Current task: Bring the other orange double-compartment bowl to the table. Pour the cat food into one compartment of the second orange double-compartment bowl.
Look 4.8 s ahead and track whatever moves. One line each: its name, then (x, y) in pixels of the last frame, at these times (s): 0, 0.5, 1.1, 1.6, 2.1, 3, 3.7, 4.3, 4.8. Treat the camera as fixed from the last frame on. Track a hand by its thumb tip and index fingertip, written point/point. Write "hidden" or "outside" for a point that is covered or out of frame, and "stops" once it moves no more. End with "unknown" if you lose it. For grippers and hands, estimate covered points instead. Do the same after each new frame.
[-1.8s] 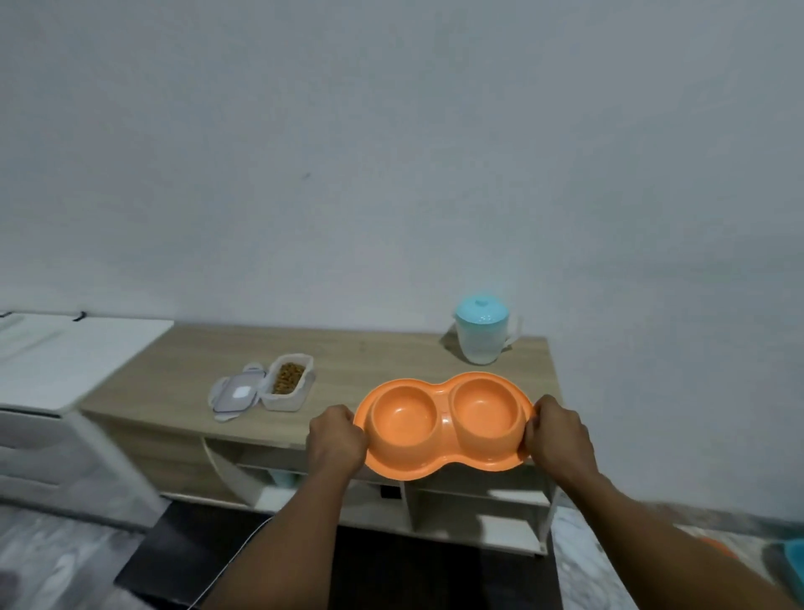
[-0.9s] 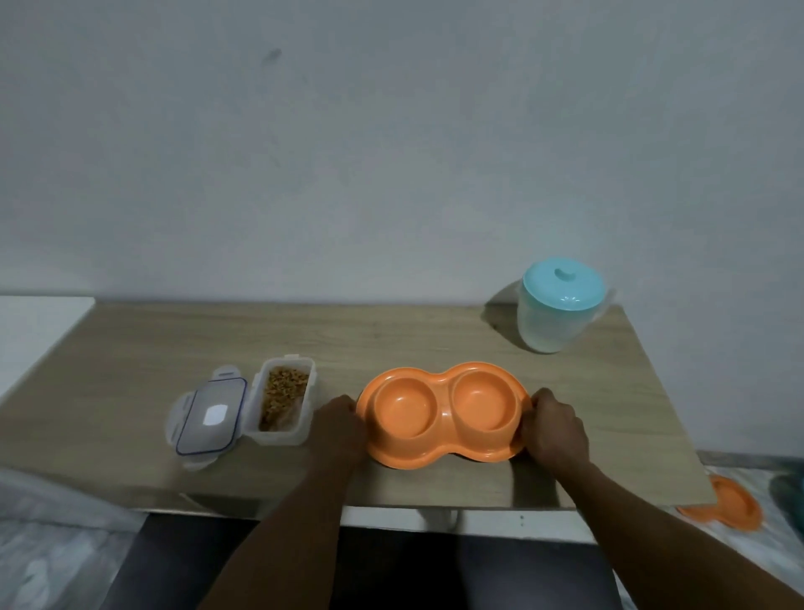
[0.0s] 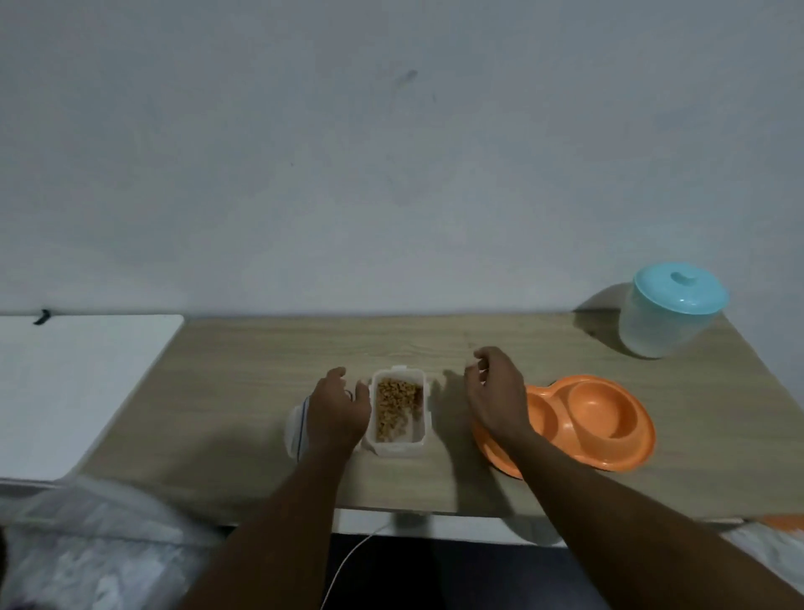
orange double-compartment pet bowl: (565, 425) (565, 425) (565, 425) (565, 425) (553, 437) (548, 441) (551, 442) (552, 441) (555, 427)
clear plastic container of cat food: (398, 410) (392, 408) (473, 376) (599, 438) (589, 398) (558, 402) (560, 399) (575, 399) (479, 374)
left hand: (363, 381)/(346, 375) (360, 407)/(368, 411) (444, 373)/(445, 387) (560, 428)/(573, 448) (509, 458)/(497, 404) (515, 460)/(504, 390) (516, 459)/(505, 389) (516, 445)/(508, 390) (457, 375)/(451, 373)
right hand: (472, 365)/(474, 355) (409, 406)/(414, 399) (506, 367)/(499, 363) (656, 432)/(633, 421) (633, 368)/(618, 367) (560, 366)/(566, 364) (564, 361)/(570, 358) (624, 379)/(607, 377) (514, 377)/(507, 368)

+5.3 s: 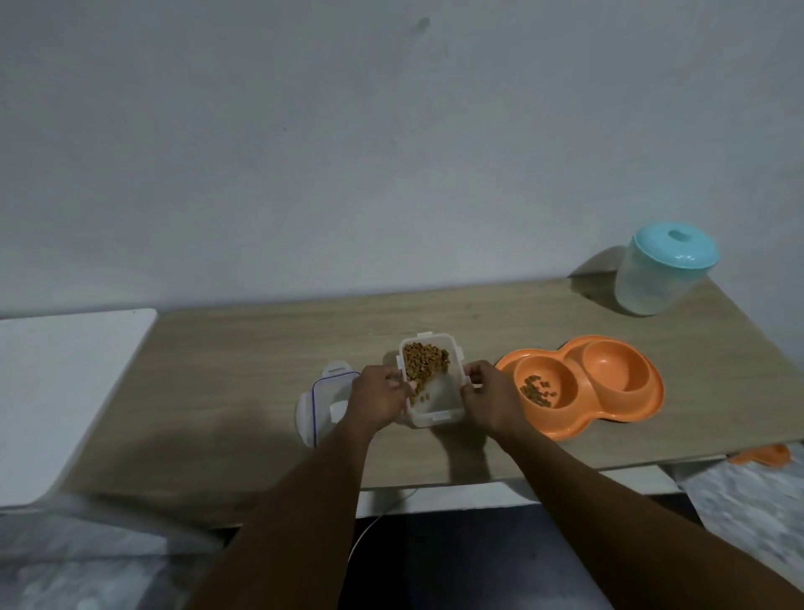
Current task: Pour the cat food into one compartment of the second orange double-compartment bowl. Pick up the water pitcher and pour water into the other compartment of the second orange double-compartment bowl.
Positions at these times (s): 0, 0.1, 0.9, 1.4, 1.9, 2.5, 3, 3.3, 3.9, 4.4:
orange double-compartment pet bowl: (580, 385) (580, 385) (580, 385) (584, 376) (576, 374) (583, 372) stops
water pitcher with light blue lid: (663, 268) (663, 268) (663, 268) (663, 268) (659, 265) (666, 274) (677, 293) (680, 292) (702, 264) (723, 248)
left hand: (414, 386)/(406, 379) (414, 392)/(408, 386) (560, 342)/(535, 313) (634, 404)/(590, 334) (611, 386)/(565, 347) (616, 382)/(583, 354) (644, 393)/(596, 329) (636, 394)/(596, 332) stops
right hand: (466, 382)/(463, 372) (466, 388)/(462, 378) (610, 318)/(604, 324) (735, 274)/(717, 293) (713, 219)/(677, 240) (713, 236)/(696, 243) (724, 241)/(693, 254) (725, 238)/(694, 251) (750, 202)/(715, 217) (773, 180)/(735, 197)

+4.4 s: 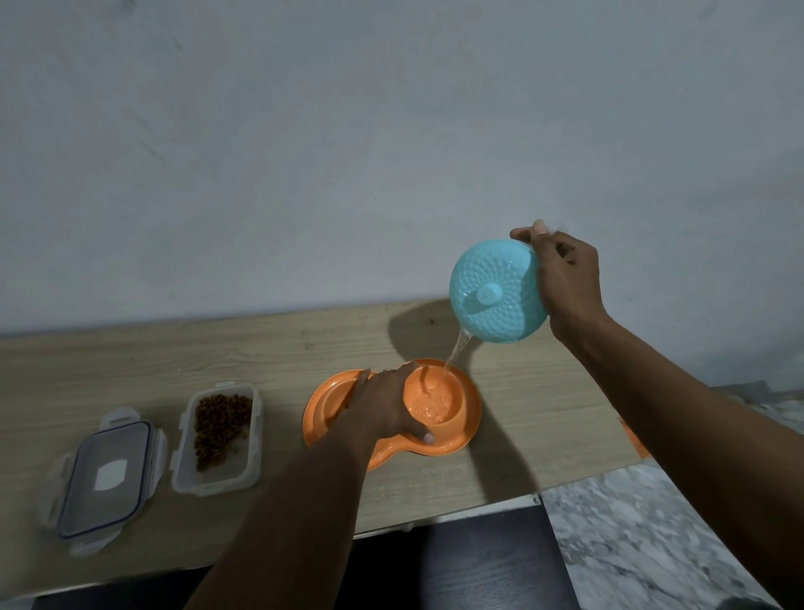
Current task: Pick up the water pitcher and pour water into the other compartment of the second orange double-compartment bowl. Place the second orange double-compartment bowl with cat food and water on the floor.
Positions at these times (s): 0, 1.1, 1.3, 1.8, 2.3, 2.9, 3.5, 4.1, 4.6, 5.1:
orange double-compartment pet bowl: (393, 413) (396, 412) (396, 411) (397, 414) (393, 415) (407, 418) (543, 519) outside outside outside
water pitcher with light blue lid: (501, 291) (485, 316) (481, 308) (474, 306) stops
left hand: (436, 438)/(417, 361) (436, 440)/(417, 362) (435, 438)/(416, 362) (379, 388)/(348, 366) (305, 444)/(306, 448) (303, 447)/(305, 446) (391, 489)/(387, 488) (751, 536)/(731, 523) outside (798, 476)/(789, 474)
right hand: (541, 221)/(514, 235) (518, 289)/(511, 290) (518, 280)/(508, 284) (526, 332)/(520, 342) (468, 387)/(472, 387) (489, 390)/(492, 392) (660, 474)/(656, 479) outside outside outside

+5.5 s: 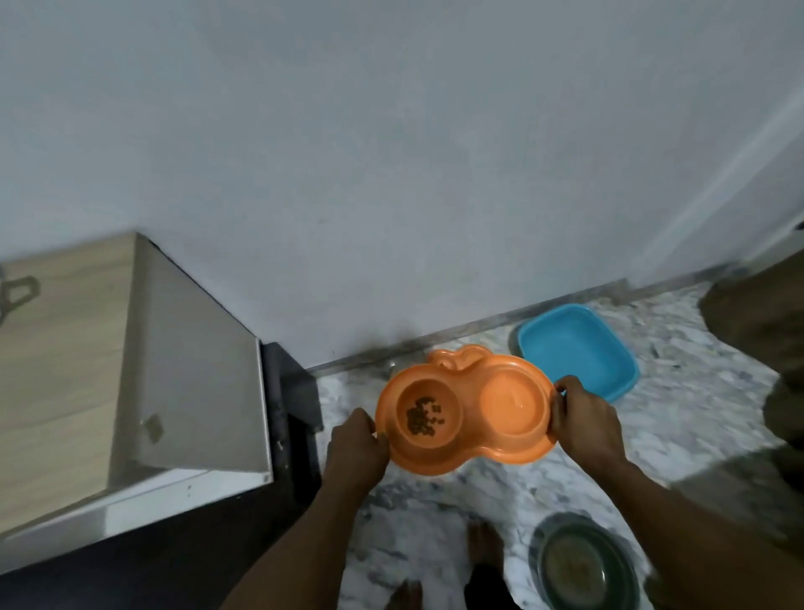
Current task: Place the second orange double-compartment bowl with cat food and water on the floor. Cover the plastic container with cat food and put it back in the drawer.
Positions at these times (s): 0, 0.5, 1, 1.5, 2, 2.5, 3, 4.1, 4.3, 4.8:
orange double-compartment pet bowl: (469, 411) (446, 412) (441, 420) stops
left hand: (378, 430)/(374, 434) (395, 431)/(394, 429) (404, 430)/(399, 432) (404, 429)/(399, 431) (403, 425)/(394, 416) (395, 423)/(384, 391) (214, 402)/(188, 315) unknown
right hand: (556, 394)/(558, 393) (497, 398)/(497, 397) (482, 410)/(481, 410) (480, 412)/(480, 411) (478, 406)/(481, 399) (441, 395)/(438, 368) (259, 326)/(263, 268) unknown

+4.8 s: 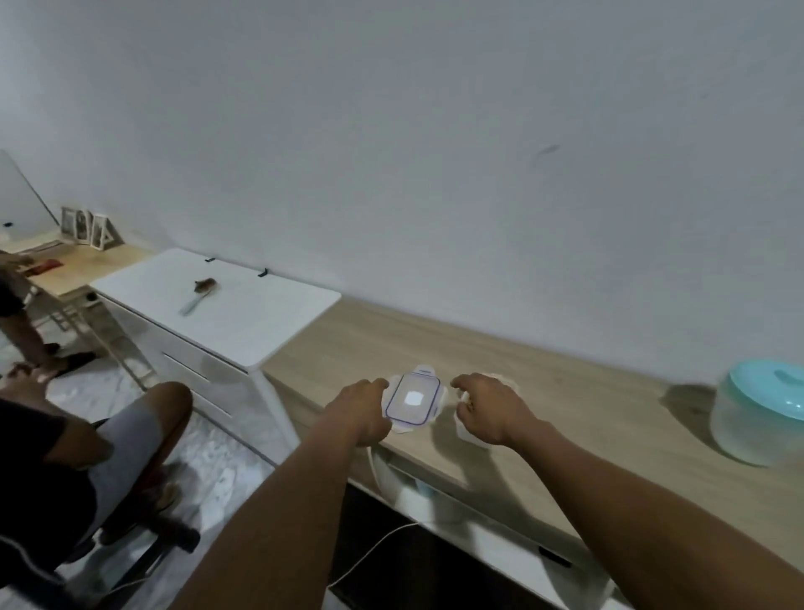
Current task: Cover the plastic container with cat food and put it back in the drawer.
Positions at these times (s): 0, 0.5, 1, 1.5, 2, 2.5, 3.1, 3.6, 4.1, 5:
clear clip lid with blue seal: (413, 397) (413, 397) (415, 398) (423, 360) (491, 406) (493, 416) stops
left hand: (389, 421)/(385, 382) (369, 415)/(387, 387) (376, 407)/(398, 390) (406, 344)/(396, 345) (471, 378)/(457, 376) (472, 383)/(468, 381) (477, 381)/(481, 379) (479, 382)/(484, 375) (480, 380)/(485, 376) (480, 377)/(481, 361)
right hand: (461, 405)/(454, 383) (403, 427)/(407, 411) (401, 430)/(406, 421) (431, 319)/(431, 326) (514, 380)/(516, 384) (518, 390)/(522, 391) (521, 388)/(523, 388) (524, 388)/(524, 387) (525, 386)/(523, 395) (527, 389)/(529, 401)

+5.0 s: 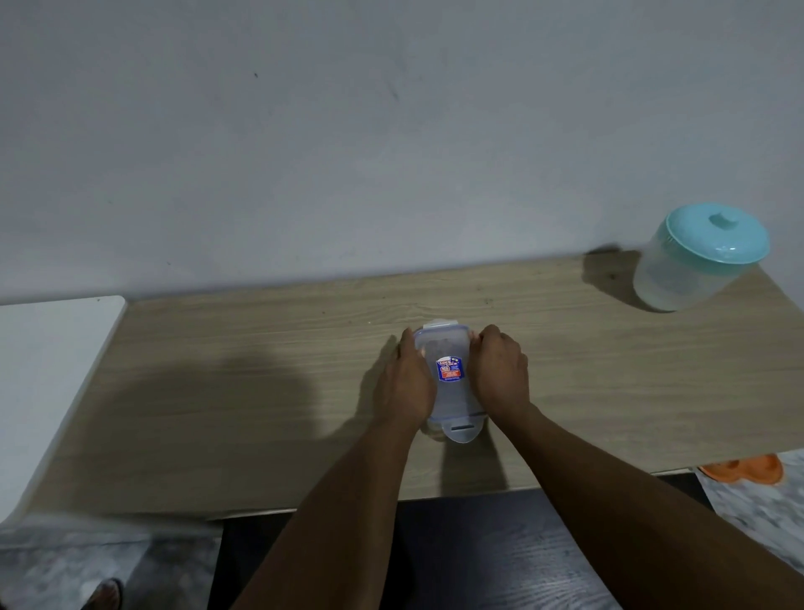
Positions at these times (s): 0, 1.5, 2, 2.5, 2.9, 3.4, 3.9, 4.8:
clear plastic container of cat food: (450, 384) (460, 389) (455, 393) (454, 401) (528, 412) outside (794, 579) (662, 449)
clear clip lid with blue seal: (450, 374) (459, 377) (455, 383) (455, 389) (531, 397) outside outside (665, 437)
left hand: (423, 349)/(409, 324) (419, 350)/(401, 361) (418, 365)/(399, 386) (421, 394)/(407, 409) (481, 404)/(470, 422) outside (751, 584)/(741, 596) (647, 455)/(633, 470)
right hand: (480, 336)/(483, 346) (500, 357)/(515, 373) (501, 359)/(508, 370) (504, 381)/(505, 400) (600, 398)/(593, 422) outside outside (708, 438)/(702, 442)

